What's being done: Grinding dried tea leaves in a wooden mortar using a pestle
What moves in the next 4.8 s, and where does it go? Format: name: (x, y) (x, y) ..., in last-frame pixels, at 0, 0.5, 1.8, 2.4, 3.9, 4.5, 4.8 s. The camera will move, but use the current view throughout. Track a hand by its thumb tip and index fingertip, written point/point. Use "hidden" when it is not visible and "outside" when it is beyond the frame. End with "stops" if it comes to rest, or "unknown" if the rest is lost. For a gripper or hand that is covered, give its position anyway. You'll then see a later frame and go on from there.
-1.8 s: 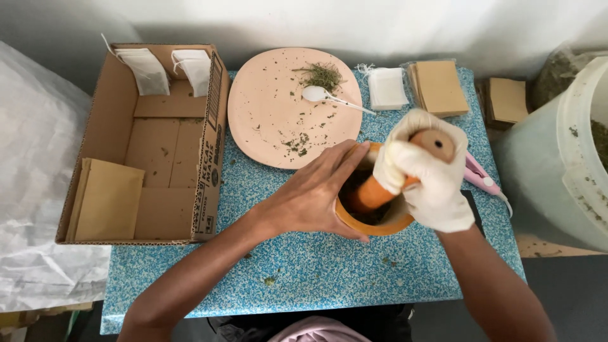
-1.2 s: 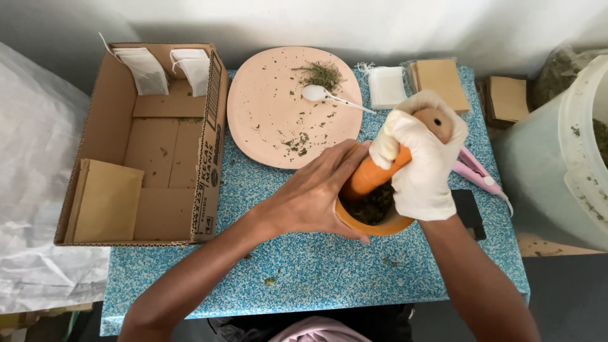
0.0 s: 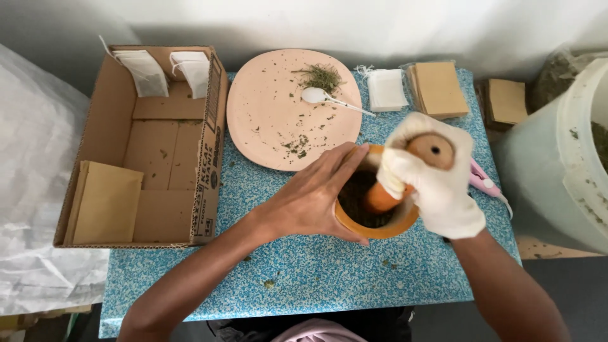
wooden pestle: (401, 179) (388, 164) (401, 189) (410, 168) (408, 170) (394, 170) (395, 172)
right hand: (385, 158)/(391, 162) (384, 125)/(389, 128) (381, 155)/(387, 160) (407, 142)/(414, 146) (424, 135)/(425, 148) (368, 144)/(371, 144) (399, 135)/(406, 144)

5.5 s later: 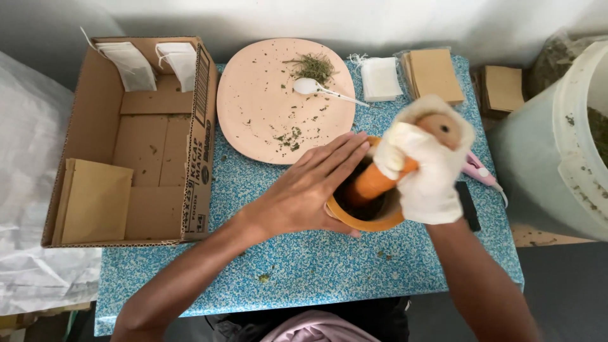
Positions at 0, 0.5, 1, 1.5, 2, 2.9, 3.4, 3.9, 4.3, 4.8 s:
wooden pestle: (393, 167) (399, 179) (395, 156) (382, 169) (387, 175) (387, 175) (385, 178) (389, 167) (425, 160) (392, 170)
left hand: (359, 242)/(364, 147) (348, 242)/(363, 140) (349, 238)/(359, 141) (348, 238)/(357, 141) (350, 238)/(358, 142) (356, 241)/(363, 143) (352, 243)/(369, 146) (352, 251)/(368, 146) (356, 250)/(368, 144) (354, 246)/(367, 148)
right hand: (392, 132)/(399, 135) (384, 154)/(390, 148) (390, 131)/(390, 130) (367, 160)/(371, 156) (385, 141)/(389, 142) (382, 136)/(388, 139) (376, 143)/(383, 147) (380, 127)/(388, 131) (427, 124)/(437, 129) (385, 138)/(390, 135)

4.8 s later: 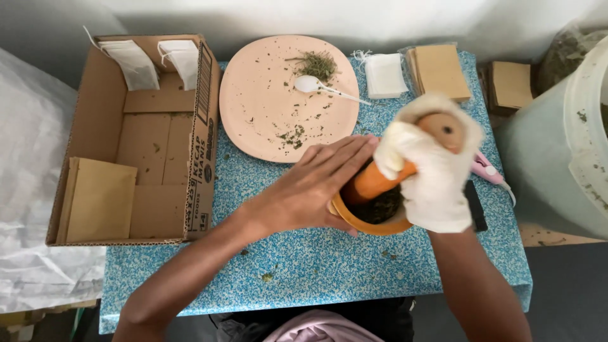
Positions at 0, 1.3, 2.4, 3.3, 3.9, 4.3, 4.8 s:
wooden pestle: (397, 166) (421, 156) (409, 158) (390, 163) (397, 157) (418, 152) (410, 157)
left hand: (358, 244)/(371, 144) (373, 243)/(370, 142) (360, 238)/(367, 145) (358, 248)/(369, 136) (363, 250)/(367, 138) (369, 245)/(363, 141) (368, 246)/(368, 142)
right hand: (391, 133)/(396, 130) (414, 113)/(426, 116) (409, 118)/(416, 118) (382, 123)/(389, 122) (395, 115)/(407, 120) (420, 112)/(424, 117) (415, 116)/(422, 120)

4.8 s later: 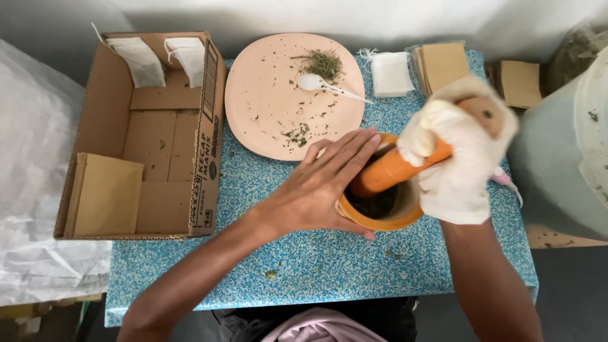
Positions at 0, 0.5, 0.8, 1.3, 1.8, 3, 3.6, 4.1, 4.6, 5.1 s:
wooden pestle: (418, 156) (418, 158) (408, 158) (405, 156) (412, 155) (413, 157) (426, 161) (411, 184) (403, 152) (425, 168)
left hand: (373, 245)/(375, 140) (371, 245)/(378, 143) (365, 251)/(377, 142) (366, 254)/(375, 141) (375, 257)/(372, 144) (374, 259)/(378, 142) (371, 249)/(378, 140) stops
right hand: (424, 114)/(430, 118) (424, 115)/(433, 121) (416, 119)/(420, 139) (419, 115)/(430, 133) (433, 109)/(436, 125) (410, 120)/(422, 116) (419, 130)/(425, 129) (385, 158)/(395, 166) (398, 108)/(406, 114) (410, 136)/(415, 134)

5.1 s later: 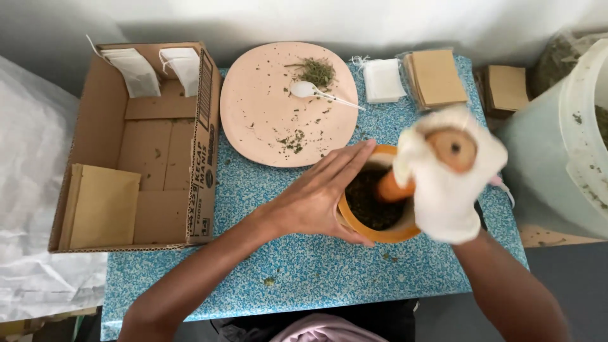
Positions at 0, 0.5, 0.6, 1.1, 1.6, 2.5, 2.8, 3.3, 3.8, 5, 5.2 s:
wooden pestle: (420, 171) (411, 183) (414, 193) (402, 155) (394, 178) (404, 191) (414, 167) (398, 184) (419, 173) (418, 161) (415, 162)
right hand: (405, 140)/(409, 138) (396, 159)/(405, 162) (397, 171)/(411, 181) (388, 130)/(400, 120) (365, 151)/(378, 156) (377, 164)/(390, 175) (402, 134)/(410, 136) (375, 166)/(382, 174) (387, 143)/(400, 153) (449, 109)/(459, 122) (442, 105)/(453, 120)

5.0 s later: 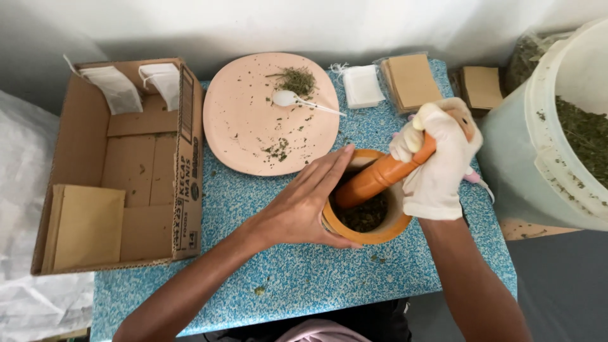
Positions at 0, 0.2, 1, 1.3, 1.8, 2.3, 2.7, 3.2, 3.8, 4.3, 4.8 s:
wooden pestle: (395, 166) (393, 167) (388, 165) (392, 157) (389, 181) (411, 202) (379, 159) (418, 181) (376, 165) (404, 198) (388, 160)
right hand: (421, 115)/(431, 127) (414, 112)/(425, 125) (380, 115)/(391, 119) (401, 114)/(410, 126) (384, 145)/(391, 153) (386, 205)/(413, 156) (390, 116)/(397, 131) (398, 169)/(414, 177) (363, 144)/(369, 145) (386, 179)/(400, 176) (390, 124)/(398, 132)

